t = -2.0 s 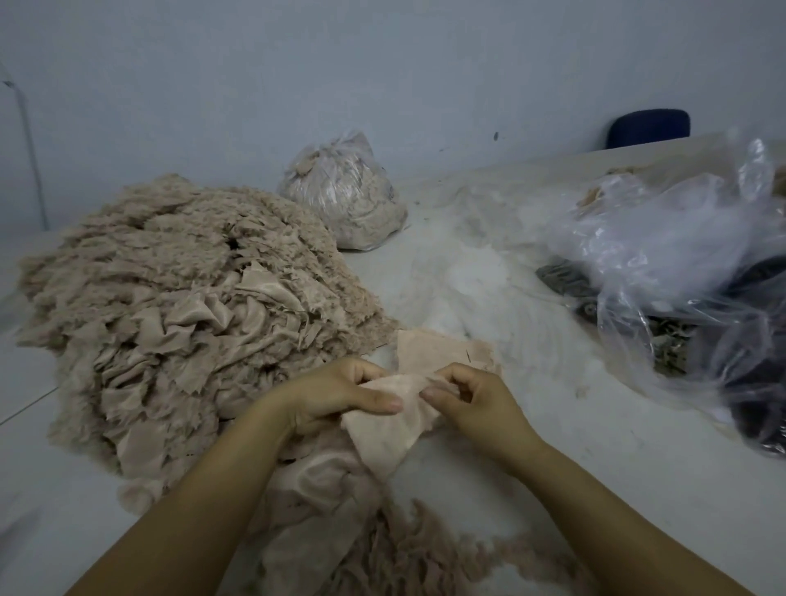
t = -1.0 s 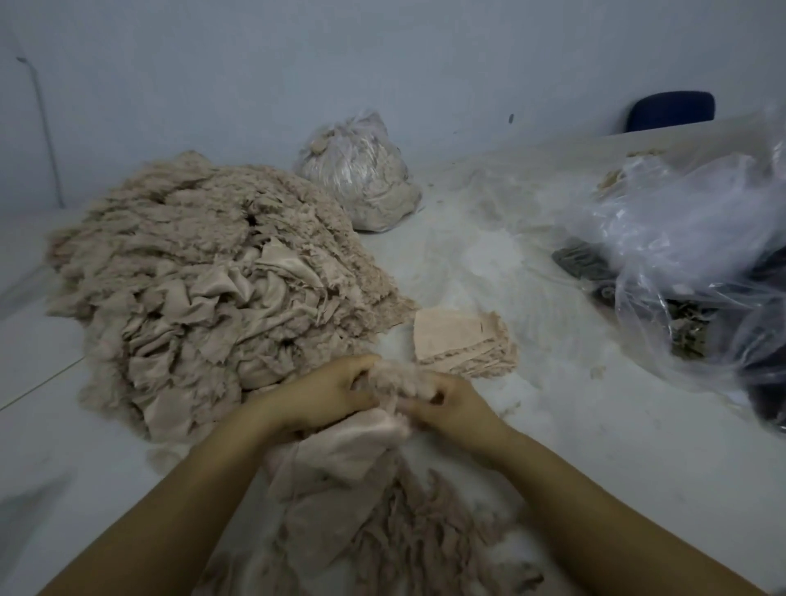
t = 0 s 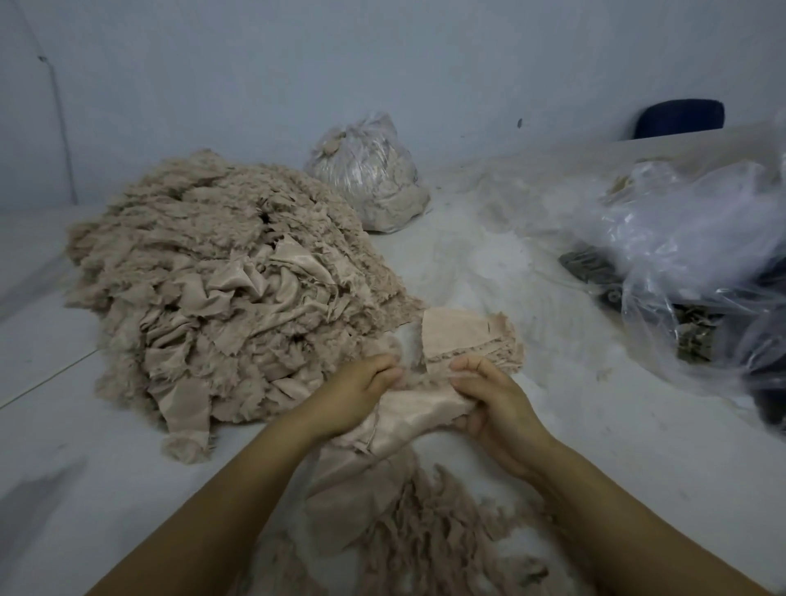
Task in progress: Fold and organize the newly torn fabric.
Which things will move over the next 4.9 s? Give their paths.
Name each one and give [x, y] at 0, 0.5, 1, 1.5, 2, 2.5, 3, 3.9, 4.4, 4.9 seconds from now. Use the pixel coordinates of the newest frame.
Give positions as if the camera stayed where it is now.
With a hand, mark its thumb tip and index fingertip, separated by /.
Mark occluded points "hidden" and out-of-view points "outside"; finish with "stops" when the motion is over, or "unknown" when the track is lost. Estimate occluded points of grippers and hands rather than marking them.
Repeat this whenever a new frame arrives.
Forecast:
beige fabric piece: [408, 415] [452, 399] [438, 377] [423, 364] [438, 347] [457, 335] [461, 331] [461, 331] [461, 331] hidden
beige fabric piece: [350, 501] [350, 501] [350, 501] [350, 501] [350, 501] [350, 501] [411, 459] [434, 441] [432, 374] [466, 325]
left hand: [402, 366]/[391, 389] [364, 348]/[364, 377] [461, 385]/[448, 328] [415, 327]/[425, 337] [424, 311]/[437, 312] [427, 325]/[427, 333] [408, 419]/[396, 425] [440, 366]/[453, 373] [442, 349]/[440, 338] [433, 317]/[438, 299]
right hand: [445, 374]/[445, 372] [457, 366]/[444, 365] [418, 411]/[416, 377] [430, 381]/[443, 399] [446, 345]/[427, 352] [485, 318]/[492, 321] [424, 422]/[445, 435] [454, 362]/[456, 397] [446, 351]/[429, 360] [493, 297]/[505, 329]

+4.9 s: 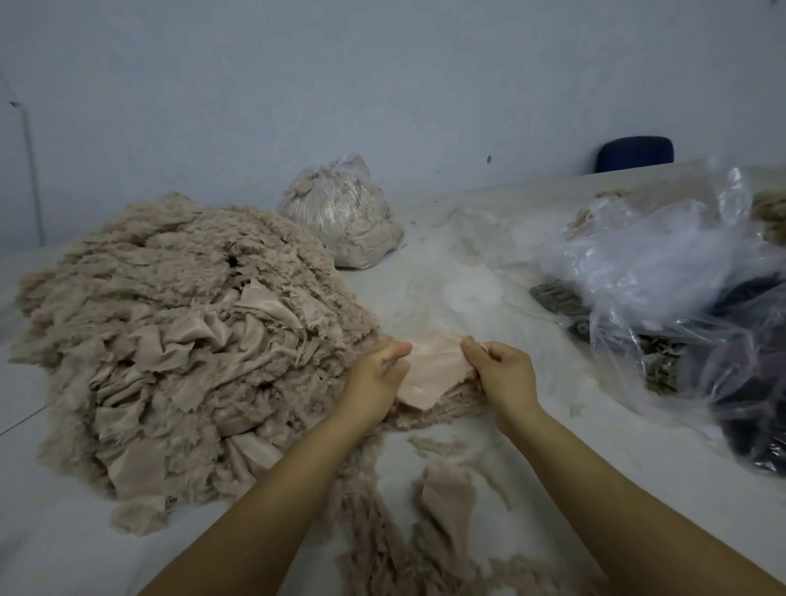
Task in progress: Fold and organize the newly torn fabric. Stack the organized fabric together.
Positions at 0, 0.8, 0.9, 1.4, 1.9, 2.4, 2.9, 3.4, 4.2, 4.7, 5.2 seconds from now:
beige fabric piece: [434, 369] [406, 364] [414, 362] [418, 358] [443, 379] [442, 408] [429, 385] [452, 353] [437, 341] [424, 310] [453, 353]
left hand: [404, 358]/[409, 340] [395, 316]/[390, 320] [401, 319]/[394, 320] [409, 344]/[398, 332] [425, 368]/[430, 359] [437, 412]/[410, 348] [417, 342]/[406, 321] [436, 358]/[423, 366] [412, 351]/[414, 340] [407, 346]/[401, 335] [396, 356]/[394, 346]
right hand: [464, 336]/[477, 369] [454, 330]/[461, 319] [448, 330]/[445, 331] [442, 328]/[438, 342] [466, 347]/[480, 372] [447, 401]/[474, 412] [449, 354]/[459, 382] [469, 323]/[477, 347] [448, 304]/[463, 328] [437, 272]/[442, 294] [479, 333]/[481, 348]

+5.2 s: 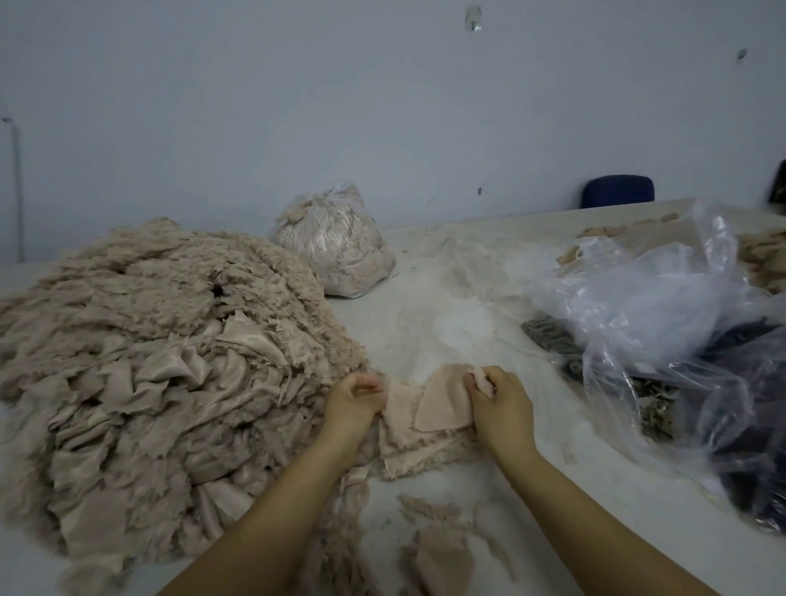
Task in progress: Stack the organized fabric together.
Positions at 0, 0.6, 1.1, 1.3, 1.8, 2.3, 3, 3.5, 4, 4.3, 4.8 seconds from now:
beige fabric piece: [445, 399] [425, 412] [426, 446] [426, 446] [426, 446] [426, 446] [426, 446] [426, 446] [426, 446] hidden hidden
beige fabric piece: [443, 562] [443, 562] outside outside [430, 567] [394, 521] [349, 463] [407, 422] [409, 395] [421, 419] [424, 417]
left hand: [384, 395]/[383, 386] [396, 380]/[383, 360] [433, 499]/[428, 510] [436, 546]/[433, 528] [456, 567]/[417, 562] [369, 466]/[383, 460] [353, 430]/[364, 427] [407, 375]/[414, 381] [402, 360]/[410, 359] [360, 453]/[349, 433] [339, 451]/[342, 454]
right hand: [471, 374]/[473, 391] [451, 378]/[453, 370] [418, 513]/[429, 515] [427, 562]/[425, 531] [432, 527]/[452, 530] [454, 547]/[491, 581] [401, 548]/[386, 530] [435, 407]/[432, 414] [433, 379]/[432, 400] [451, 392]/[457, 377] [371, 432]/[387, 464]

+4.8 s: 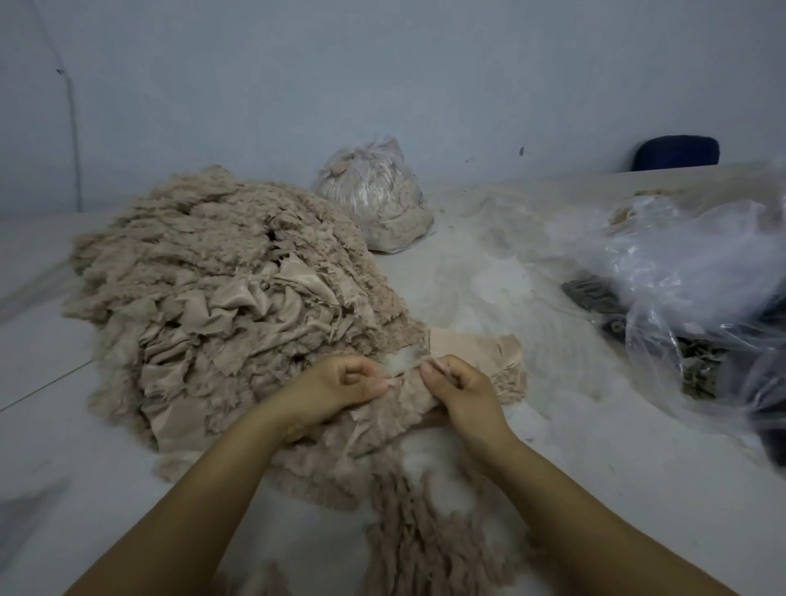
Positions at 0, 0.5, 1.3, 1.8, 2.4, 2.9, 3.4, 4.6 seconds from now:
beige fabric piece: [387, 415] [406, 436] [440, 435] [410, 422] [420, 436] [392, 377] [454, 358] [461, 359]
left hand: [389, 380]/[391, 383] [391, 414]/[378, 418] [431, 401]/[438, 401] [393, 376]/[403, 390] [422, 400]/[422, 383] [384, 339]/[399, 351] [420, 321]/[429, 334] [352, 393]/[354, 385]
right hand: [418, 366]/[435, 392] [424, 376]/[430, 403] [437, 409]/[446, 418] [439, 417]/[445, 421] [411, 400]/[408, 406] [429, 417]/[423, 440] [479, 323]/[489, 349] [396, 421]/[394, 435]

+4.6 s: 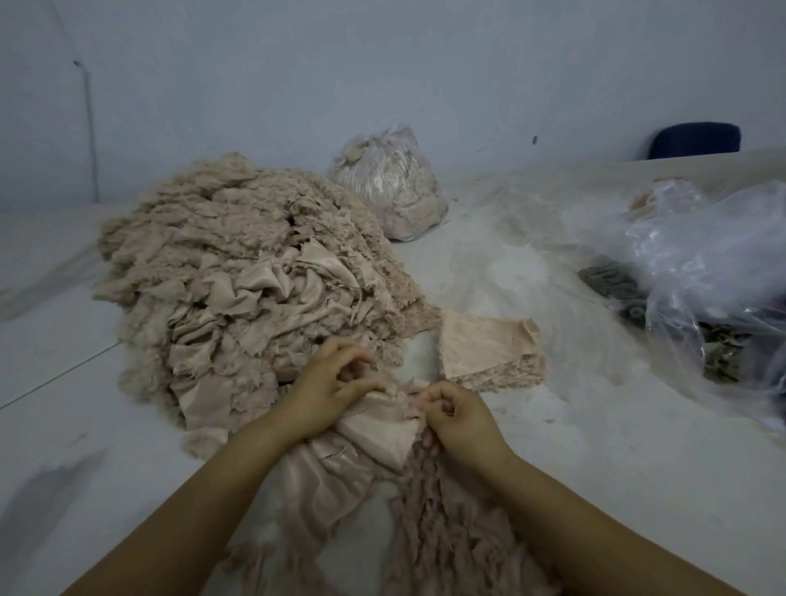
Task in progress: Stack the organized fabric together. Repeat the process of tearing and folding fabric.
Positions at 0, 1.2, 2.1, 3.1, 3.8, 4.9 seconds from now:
beige fabric piece: [382, 428] [469, 425] [452, 427] [484, 335] [463, 357] [479, 331]
beige fabric piece: [322, 482] [322, 482] [322, 482] [322, 482] [322, 482] [418, 429]
left hand: [373, 373]/[376, 365] [366, 330]/[376, 346] [471, 373]/[478, 393] [451, 315]/[443, 304] [433, 351]/[432, 364] [406, 383]/[411, 398]
right hand: [417, 401]/[416, 414] [490, 370]/[475, 366] [483, 353]/[462, 394] [517, 300]/[519, 307] [461, 358]/[454, 334] [411, 400]/[430, 413]

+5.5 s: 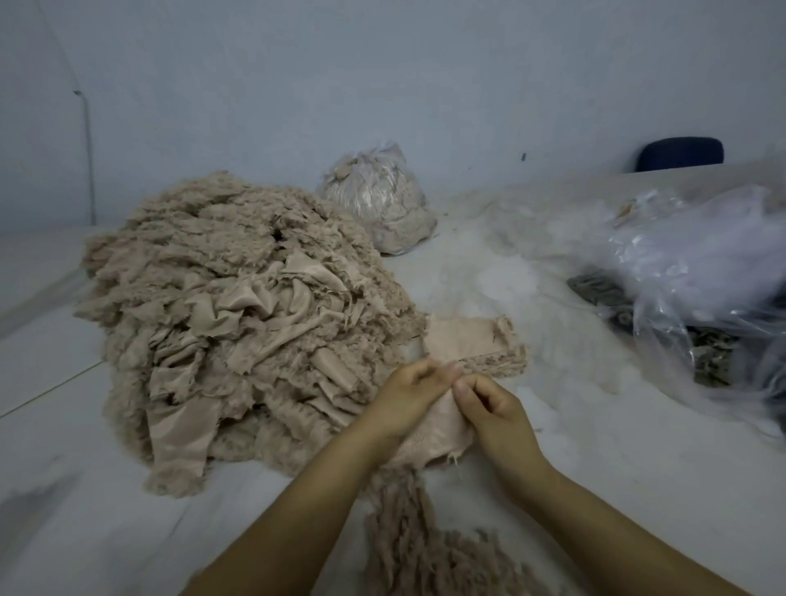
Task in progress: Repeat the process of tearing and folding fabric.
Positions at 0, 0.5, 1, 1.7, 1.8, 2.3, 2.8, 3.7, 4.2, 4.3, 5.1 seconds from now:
beige fabric piece: [434, 434] [442, 436] [447, 451] [445, 461] [446, 461] [444, 459] [460, 450] [457, 421] [463, 396] [463, 410] [521, 384]
left hand: [461, 361]/[462, 368] [456, 377]/[459, 402] [436, 376]/[429, 399] [440, 393]/[440, 410] [426, 379]/[434, 393] [378, 362]/[392, 378] [444, 410]/[442, 423] [426, 376]/[429, 410] [443, 387]/[447, 407] [450, 397]/[453, 417] [456, 425]/[455, 436]
right hand: [454, 381]/[445, 401] [454, 389]/[450, 401] [444, 389]/[457, 412] [427, 397]/[432, 413] [439, 397]/[434, 409] [435, 408]/[462, 436] [461, 378]/[450, 398] [473, 376]/[466, 394] [469, 371]/[482, 352] [460, 380]/[462, 370] [535, 361]/[534, 364]

